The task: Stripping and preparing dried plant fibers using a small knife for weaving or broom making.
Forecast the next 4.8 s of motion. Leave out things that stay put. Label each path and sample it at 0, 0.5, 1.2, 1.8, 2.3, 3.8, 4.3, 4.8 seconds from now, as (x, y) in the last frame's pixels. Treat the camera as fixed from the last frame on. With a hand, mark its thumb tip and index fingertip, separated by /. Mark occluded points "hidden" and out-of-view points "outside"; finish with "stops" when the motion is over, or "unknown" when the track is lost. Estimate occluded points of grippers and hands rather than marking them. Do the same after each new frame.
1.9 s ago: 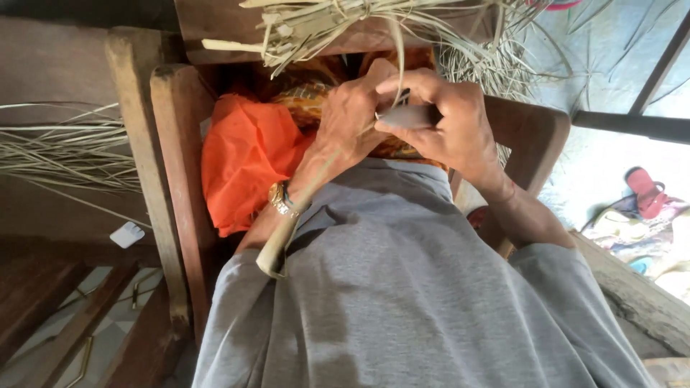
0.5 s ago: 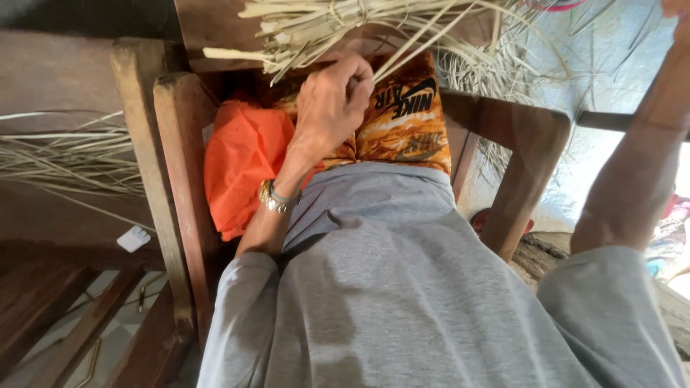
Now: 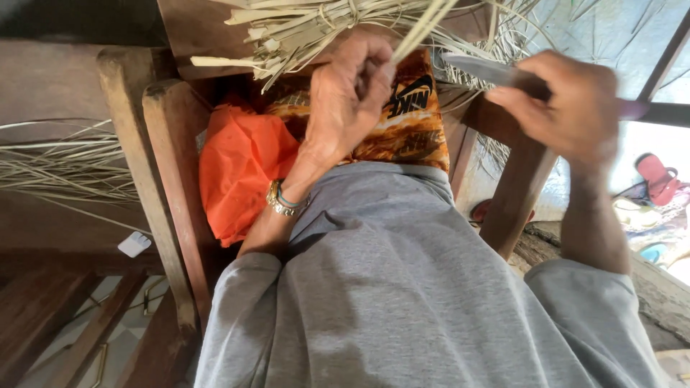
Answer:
small knife with purple handle: (507, 75) (414, 63) (429, 57) (476, 66) (406, 82) (451, 91) (502, 69) (462, 71)
long dried fiber strip: (418, 32) (460, 53) (458, 64) (437, 116) (447, 91) (427, 126) (380, 112) (455, 106)
left hand: (381, 70)/(389, 67) (412, 91)/(419, 90) (417, 93)/(417, 97) (389, 124)/(401, 144) (391, 113)/(384, 138) (401, 119)/(390, 145) (253, 120)/(257, 148) (450, 120)/(445, 131)
right hand: (491, 94)/(508, 84) (412, 86)/(423, 87) (434, 89)/(434, 102) (475, 103)/(469, 134) (403, 99)/(411, 111) (457, 106)/(446, 148) (518, 80)/(490, 122) (464, 99)/(456, 125)

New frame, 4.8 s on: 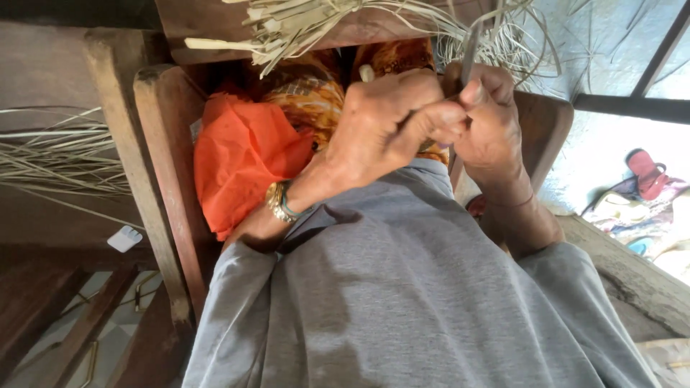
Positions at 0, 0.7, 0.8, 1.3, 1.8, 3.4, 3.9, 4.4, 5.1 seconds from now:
small knife with purple handle: (468, 63) (497, 63) (499, 63) (549, 53) (460, 70) (500, 72) hidden hidden (423, 57)
long dried fiber strip: (461, 99) (397, 115) (386, 111) (348, 85) (443, 88) (444, 88) (484, 91) (478, 47) (420, 37)
left hand: (459, 113)/(451, 125) (295, 137)/(294, 151) (275, 134)/(271, 148) (95, 107)/(131, 139) (440, 93)/(429, 96) (425, 115)/(410, 119) (397, 97)/(391, 110) (402, 72)/(415, 67) (391, 72)/(397, 76)
right hand: (471, 92)/(460, 119) (504, 85)/(475, 122) (508, 81)/(478, 119) (570, 59)/(529, 104) (461, 88)/(459, 117) (453, 88)/(429, 80) unknown

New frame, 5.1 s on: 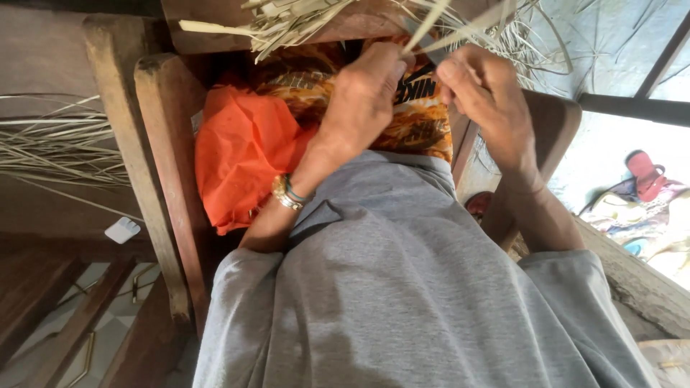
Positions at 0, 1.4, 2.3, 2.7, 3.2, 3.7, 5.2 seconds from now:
small knife with purple handle: (429, 52) (428, 50) (492, 80) (529, 61) (465, 80) (489, 87) (511, 66)
long dried fiber strip: (427, 30) (459, 62) (437, 123) (442, 100) (465, 110) (441, 129) (439, 115)
left hand: (395, 65)/(402, 71) (413, 75)/(418, 76) (385, 121)/(379, 151) (349, 102)/(350, 128) (465, 114)/(450, 149) (406, 135)/(400, 159) (369, 121)/(366, 146)
right hand: (447, 69)/(439, 87) (429, 73)/(421, 78) (490, 110)/(472, 119) (534, 84)/(509, 115) (467, 100)/(460, 128) (490, 106)/(477, 134) (512, 94)/(494, 124)

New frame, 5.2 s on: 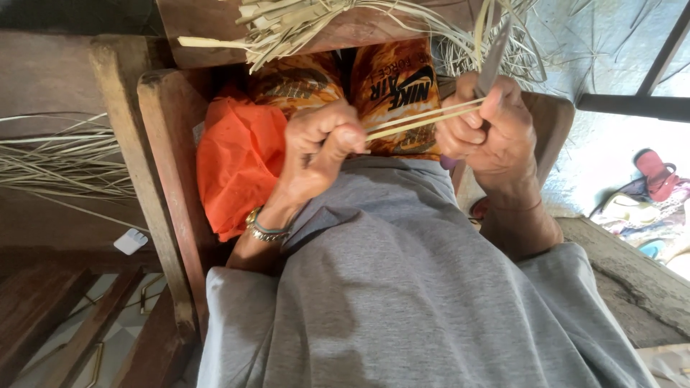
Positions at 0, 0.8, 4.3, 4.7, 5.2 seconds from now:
small knife with purple handle: (488, 71) (456, 80) hidden (433, 33) outside
long dried fiber strip: (423, 120) (448, 107) outside (405, 5) (427, 1)
left hand: (356, 128)/(356, 153) (448, 119)/(453, 133) (366, 28)/(360, 10) (362, 62)/(393, 43) (394, 38)/(391, 61)
right hand: (491, 97)/(478, 127) (462, 101)/(456, 124) unknown

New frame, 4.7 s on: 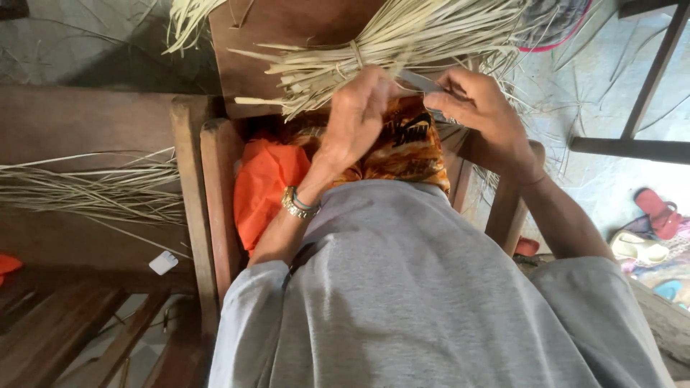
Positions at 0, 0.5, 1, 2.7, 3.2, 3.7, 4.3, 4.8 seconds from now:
small knife with purple handle: (423, 83) (391, 61) (409, 86) (643, 70) (406, 86) (392, 88) (372, 120) (304, 163)
long dried fiber strip: (401, 63) (415, 62) (403, 103) (124, 102) (392, 79) (392, 75) (381, 100) (331, 115)
left hand: (367, 105)/(392, 91) (391, 87)/(389, 104) (393, 107)/(398, 133) (34, 129)/(47, 135) (382, 95)/(387, 97) (375, 100)/(386, 96) (304, 196)/(299, 205) (304, 216)/(301, 221)
right hand: (426, 99)/(430, 105) (397, 76)/(410, 97) (415, 95)/(415, 118) outside (401, 96)/(396, 110) (391, 90)/(397, 120) (376, 135)/(388, 161) (312, 152)/(337, 169)

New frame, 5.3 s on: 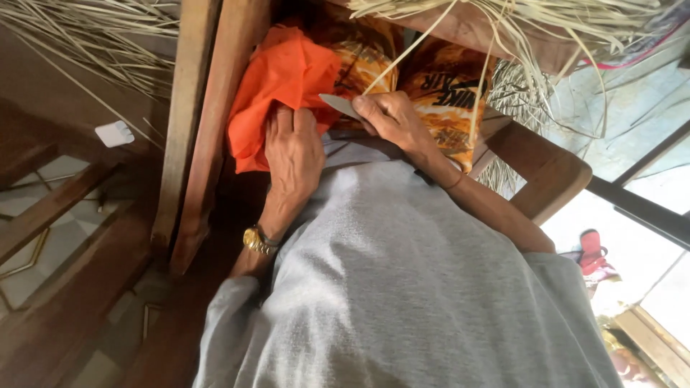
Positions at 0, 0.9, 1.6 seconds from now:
small knife with purple handle: (342, 105) (369, 115) (508, 89)
long dried fiber strip: (404, 54) (424, 42) (445, 15)
left hand: (311, 122)/(309, 121) (289, 113)/(293, 119) (433, 44)/(405, 44)
right hand: (357, 95)/(374, 136) (351, 131)/(373, 141) (479, 94)/(488, 71)

